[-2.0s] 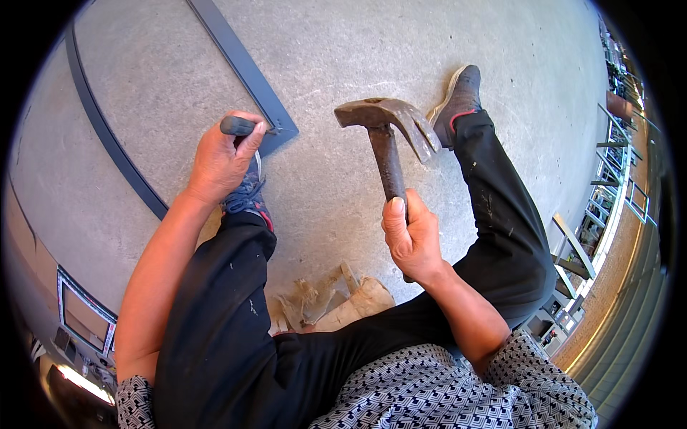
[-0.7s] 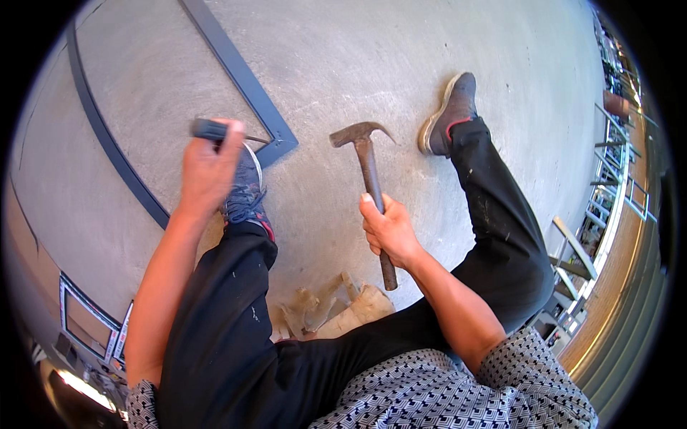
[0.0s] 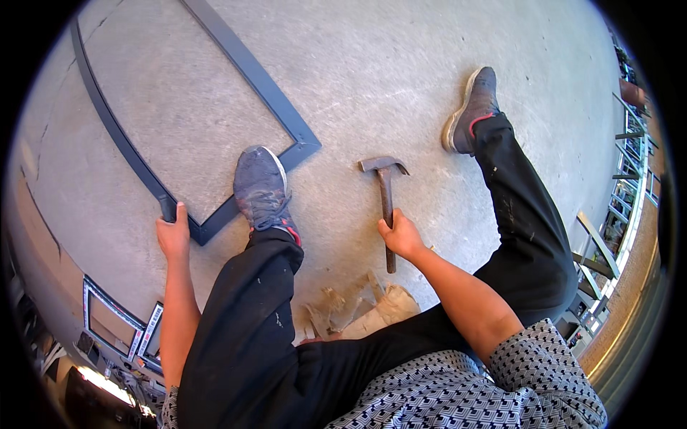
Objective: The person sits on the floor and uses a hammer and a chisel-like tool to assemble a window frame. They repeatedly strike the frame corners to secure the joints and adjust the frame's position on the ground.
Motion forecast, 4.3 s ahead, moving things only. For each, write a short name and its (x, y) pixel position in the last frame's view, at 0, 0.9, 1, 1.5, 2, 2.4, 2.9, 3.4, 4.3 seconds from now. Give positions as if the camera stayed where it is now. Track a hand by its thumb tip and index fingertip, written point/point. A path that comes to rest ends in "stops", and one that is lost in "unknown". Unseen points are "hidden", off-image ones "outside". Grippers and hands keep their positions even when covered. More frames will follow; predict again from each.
claw hammer: (386, 202) (392, 228) stops
black-handled chisel-like tool: (170, 214) (134, 178) (125, 175) (102, 155) (105, 112) (100, 131) (162, 204) (179, 170) (140, 193)
long gray window frame: (172, 91) (138, 51) (128, 52) (103, 7) hidden hidden hidden (639, 217) (522, 280)
left hand: (183, 204)/(172, 219) (146, 172)/(124, 184) (138, 167)/(116, 178) (123, 127)/(125, 137) (139, 76)/(152, 89) (124, 127)/(126, 155) (195, 217)/(176, 209) (193, 189)/(168, 188) (158, 210)/(142, 197)
right hand: (381, 221)/(393, 224) (358, 188)/(361, 191) (341, 178)/(342, 183) (167, 152)/(188, 108) (173, 105)/(205, 102) outside/(321, 5) (599, 39)/(604, 67) (570, 271)/(563, 271) (454, 305)/(457, 310)

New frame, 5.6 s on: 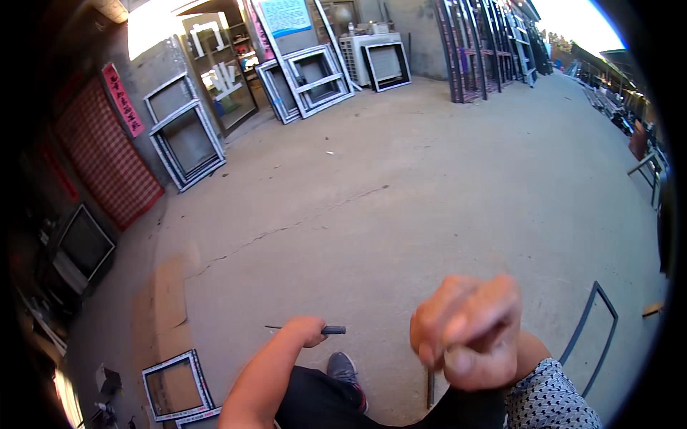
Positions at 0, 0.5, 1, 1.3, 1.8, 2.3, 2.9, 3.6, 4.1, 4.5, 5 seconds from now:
black-handled chisel-like tool: (320, 330) (310, 336) (311, 333) (308, 332) (307, 333) (301, 315) (288, 418) outside outside outside outside
cigarette butt: hidden hidden hidden (385, 374) (370, 281) (385, 285) hidden hidden hidden hidden hidden
left hand: (325, 338)/(319, 336) (316, 344)/(309, 342) (318, 341)/(312, 340) (316, 341)/(309, 339) (314, 341)/(307, 339) (307, 321)/(303, 322) (291, 417)/(287, 419) outside outside outside outside
right hand: (453, 335)/(447, 316) (470, 425)/outside (478, 419)/outside (451, 385)/(411, 388) (381, 297)/(380, 279) (386, 288)/(387, 285) (472, 271)/(473, 270) (513, 254)/(515, 256) (508, 255)/(509, 258) (505, 258)/(506, 262) (507, 261)/(505, 267)

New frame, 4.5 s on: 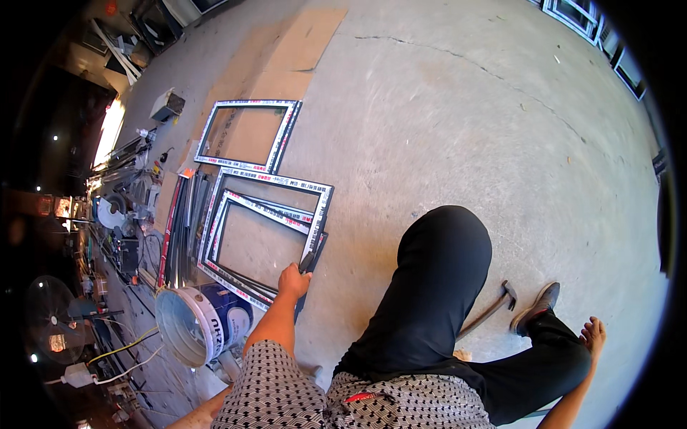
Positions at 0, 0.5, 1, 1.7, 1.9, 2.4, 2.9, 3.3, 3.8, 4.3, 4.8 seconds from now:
black-handled chisel-like tool: (304, 266) (314, 247) (355, 186) (463, 124) (509, 132) (575, 213) (560, 258) (558, 263) (558, 177) (524, 98) (443, 158)
squarish gray window frame with printed tape on one side: (265, 233) (270, 210) (357, 101) (515, 50) (567, 67) (636, 177) (609, 185) (599, 195) (567, 156) (559, 180) (530, 195)
left hand: (310, 274)/(299, 271) (320, 256)/(308, 250) (366, 197)/(356, 181) (468, 142)/(469, 119) (512, 152)/(513, 129) (574, 236)/(581, 216) (560, 277)/(570, 257) (561, 283)/(571, 258) (573, 203)/(563, 189) (545, 106)/(531, 116) (456, 169)/(448, 170)
right hand: (596, 317)/(592, 318) (594, 320)/(588, 320) (592, 325)/(585, 324) (588, 307)/(585, 303) (585, 302)/(579, 301) (550, 243)/(524, 250) (522, 240)/(500, 248) (521, 246)/(514, 259) (525, 254)/(522, 261) (526, 268)/(523, 271) (547, 257)/(547, 271)

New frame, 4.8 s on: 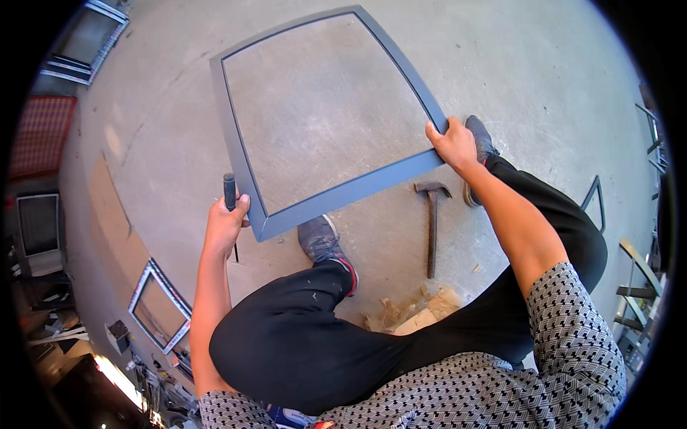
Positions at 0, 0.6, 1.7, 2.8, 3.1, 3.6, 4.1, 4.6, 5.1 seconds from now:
claw hammer: (433, 223) (433, 223) (433, 223) (433, 223) (433, 223) (424, 219) (425, 222) (435, 227) (420, 214)
black-handled chisel-like tool: (231, 204) (276, 182) (290, 162) (311, 185) (296, 192) (255, 222) (256, 214) (290, 188) (280, 172)
left hand: (248, 195)/(248, 199) (287, 182)/(283, 192) (302, 162)/(290, 180) (324, 181)/(318, 200) (310, 189)/(300, 203) (274, 218)/(266, 237) (276, 206)/(269, 225) (297, 193)/(297, 182) (284, 182)/(288, 159)
right hand: (428, 125)/(446, 130) (416, 88)/(438, 92) (359, 191)/(349, 180) (386, 189)/(379, 183) (419, 211)/(424, 200) (418, 228)/(430, 228) (422, 236)/(435, 232) (429, 238)/(437, 239) (413, 223)/(421, 226)

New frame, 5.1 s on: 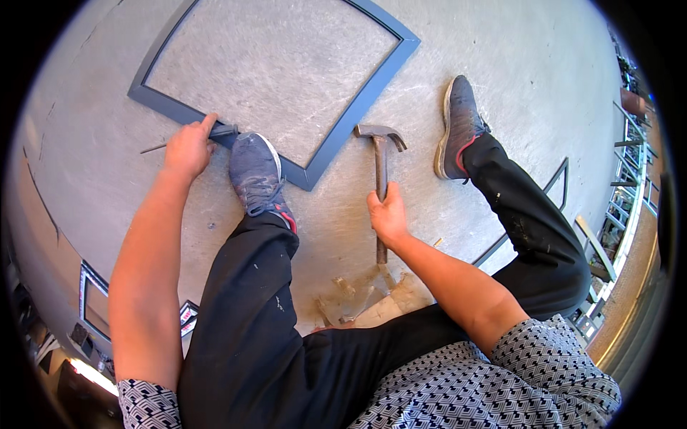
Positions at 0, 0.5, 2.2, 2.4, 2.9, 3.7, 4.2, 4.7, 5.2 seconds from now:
claw hammer: (381, 182) (379, 150) (359, 184) (354, 184) (356, 185) (341, 201) (339, 204) stops
black-handled chisel-like tool: (204, 135) (194, 138) (203, 153) (204, 153) (204, 156) (206, 157) (207, 155) (203, 147) (226, 127)
squarish gray window frame with printed tape on one side: (272, 70) (243, 67) (229, 80) stops
left hand: (210, 148)/(213, 118) (208, 151)/(202, 127) (216, 159)/(198, 130) (216, 159)/(200, 130) (213, 159)/(199, 129) (213, 160)/(199, 129) (214, 160)/(198, 130) (211, 148)/(193, 133) (243, 120)/(246, 118)
right hand: (371, 193)/(381, 195) (369, 158)/(378, 162) (344, 191)/(352, 200) (339, 192)/(347, 202) (342, 191)/(350, 200) (326, 206)/(334, 215) (324, 210)/(329, 220) stops

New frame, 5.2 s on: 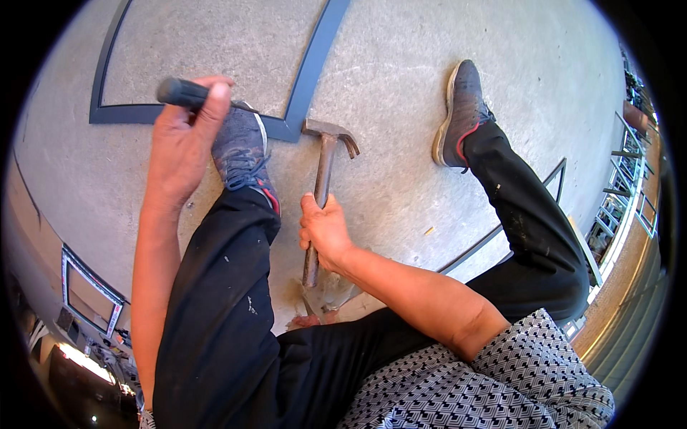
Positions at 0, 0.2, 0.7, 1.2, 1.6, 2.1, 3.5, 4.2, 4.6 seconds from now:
claw hammer: (322, 188) (322, 189) (321, 188) (321, 188) (321, 188) (321, 189) (400, 153) (399, 163) (408, 166)
black-handled chisel-like tool: (202, 99) (227, 120) (237, 126) (239, 126) (242, 126) (246, 129) (290, 131) (291, 133) (240, 128)
left hand: (220, 90)/(225, 89) (249, 115)/(250, 116) (257, 123)/(257, 118) (261, 126)/(258, 122) (264, 126)/(262, 122) (266, 128)/(266, 124) (293, 142)/(294, 131) (295, 146)/(290, 137) (255, 126)/(254, 122)

